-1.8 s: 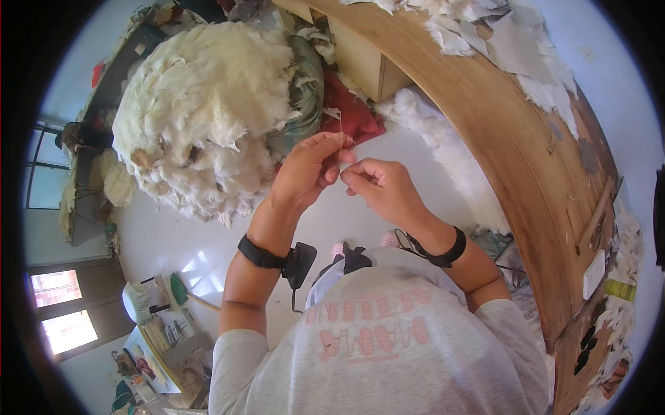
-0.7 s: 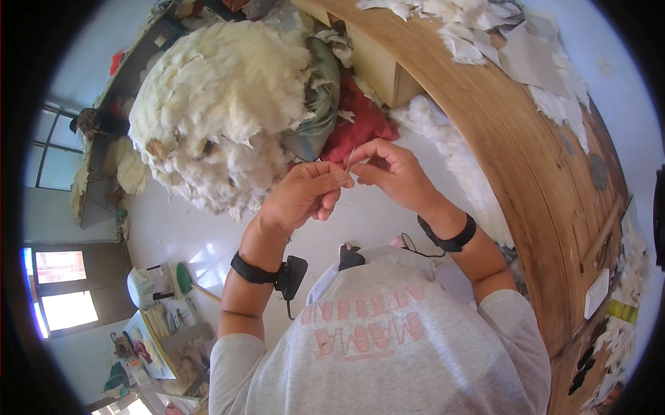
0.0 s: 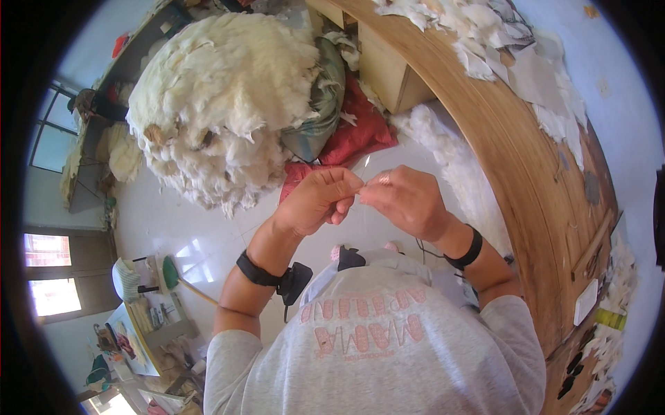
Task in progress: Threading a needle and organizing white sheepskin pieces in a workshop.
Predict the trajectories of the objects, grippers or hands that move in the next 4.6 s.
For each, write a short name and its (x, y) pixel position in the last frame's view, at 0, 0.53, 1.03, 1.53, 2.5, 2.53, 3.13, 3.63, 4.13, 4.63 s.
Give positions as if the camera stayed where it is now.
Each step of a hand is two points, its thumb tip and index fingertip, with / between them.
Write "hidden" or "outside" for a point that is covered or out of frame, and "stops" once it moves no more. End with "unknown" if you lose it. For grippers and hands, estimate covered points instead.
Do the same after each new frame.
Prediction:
white thread: (362, 187) (363, 150) (339, 159) (335, 190) (335, 181) (335, 180) (338, 180) (328, 182) (313, 189) hidden
sewing needle: (359, 187) (352, 170) (333, 176) (328, 193) (334, 187) (334, 187) (336, 186) (347, 160) (385, 136) hidden
left hand: (355, 179)/(359, 191) (349, 178)/(353, 184) (325, 178)/(327, 179) (310, 183)/(319, 196) (331, 191)/(334, 191) (331, 191)/(333, 191) (333, 186)/(334, 187) (288, 176)/(294, 176) (237, 218)/(240, 211) (238, 254)/(231, 249)
right hand: (372, 199)/(370, 190) (361, 159)/(354, 166) (345, 154)/(338, 166) (349, 161)/(349, 176) (335, 173)/(335, 179) (335, 173)/(334, 179) (339, 169)/(337, 176) (355, 156)/(351, 165) (384, 141)/(383, 148) (402, 140)/(402, 146)

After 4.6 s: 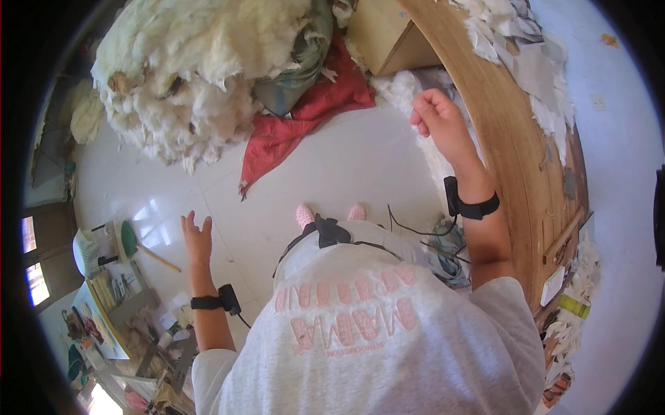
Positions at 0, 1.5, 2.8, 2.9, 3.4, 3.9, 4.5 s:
white thread: hidden hidden (421, 135) (479, 162) (473, 135) (468, 108) (450, 109)
sewing needle: hidden hidden hidden hidden (558, 81) (577, 59) hidden
left hand: (206, 212)/(198, 207) (324, 166)/(334, 177) (240, 134)/(245, 139) (245, 173)/(245, 180) (396, 144)/(403, 154) (388, 115)/(403, 140) (372, 124)/(375, 132)
right hand: (421, 100)/(419, 107) (329, 159)/(331, 159) (542, 159)/(538, 157) (549, 158)/(543, 155) (568, 92)/(556, 93) (574, 66)/(566, 62) (552, 91)/(544, 92)

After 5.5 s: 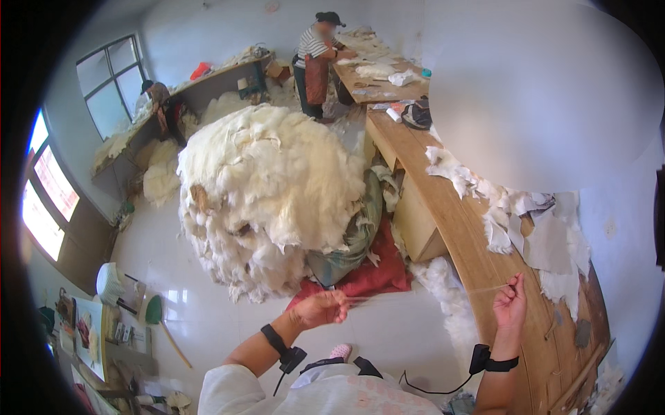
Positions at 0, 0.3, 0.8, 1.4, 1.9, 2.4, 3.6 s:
white thread: (431, 296) (390, 247) (378, 245) (364, 239) (358, 242) (376, 250) hidden
left hand: (338, 296)/(341, 302) (316, 245)/(321, 249) (302, 235)/(306, 238) (275, 225)/(278, 226) (262, 232)/(266, 233) (257, 239)/(261, 238) (300, 307)/(303, 310)
right hand: (523, 274)/(519, 274) (526, 248)/(522, 246) (528, 253)/(523, 253) (524, 256)/(519, 256) (521, 251)/(517, 251) (516, 256)/(512, 256) (447, 260)/(454, 260)

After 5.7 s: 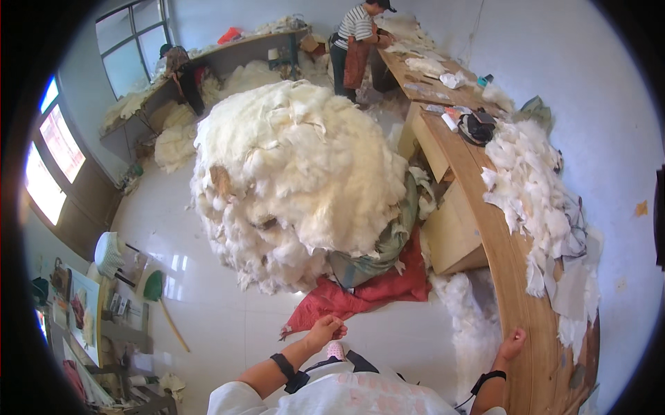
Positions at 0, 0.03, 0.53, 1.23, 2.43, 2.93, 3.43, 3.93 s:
left hand: (339, 320)/(342, 325) (339, 321)/(342, 325) (354, 319)/(357, 322) (358, 329)/(361, 332) (354, 332)/(357, 333) (353, 335)/(357, 336) (352, 332)/(355, 334) (347, 352)/(345, 350)

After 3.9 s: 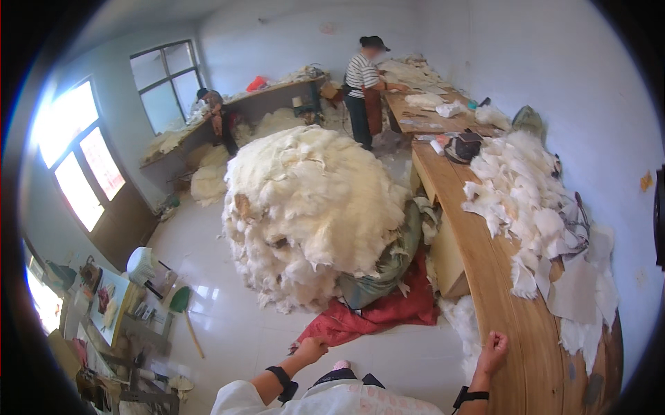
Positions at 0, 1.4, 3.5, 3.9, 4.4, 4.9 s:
left hand: (327, 348)/(326, 347) (296, 333)/(297, 334) (476, 353)/(469, 355) (481, 341)/(471, 345) (476, 345)/(468, 350) (474, 346)/(467, 352)
right hand: (494, 334)/(494, 338) (487, 372)/(484, 368) unknown

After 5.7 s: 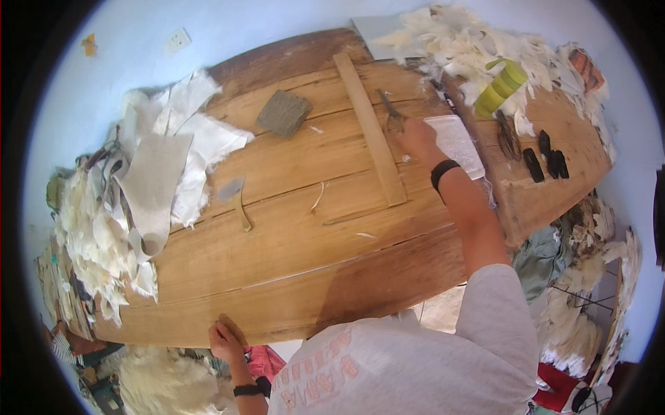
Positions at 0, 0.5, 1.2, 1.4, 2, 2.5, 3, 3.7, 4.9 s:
white thread: (327, 266) (336, 259) (302, 256) (307, 254) (307, 254) (307, 254) (307, 254) (307, 254) hidden
white-backed apron with patterned straps: (107, 174) (107, 174) (107, 174) (107, 174) (107, 174) (107, 174) (107, 174) (81, 191) (349, 328)
left hand: (220, 324)/(222, 330) (222, 324)/(223, 325) (227, 319)/(227, 321) (230, 322)/(228, 323) (263, 393)/(267, 383) (179, 352)/(175, 341) (118, 212)/(114, 201) (63, 212)/(54, 201) (211, 301)/(207, 280)
right hand: (401, 134)/(411, 132) (384, 162)/(386, 146) (382, 229)/(378, 226) (428, 263)/(429, 260) (308, 377)/(303, 368) (278, 329)/(277, 325) (283, 327)/(285, 320) (208, 331)/(202, 318) (375, 303)/(399, 279)

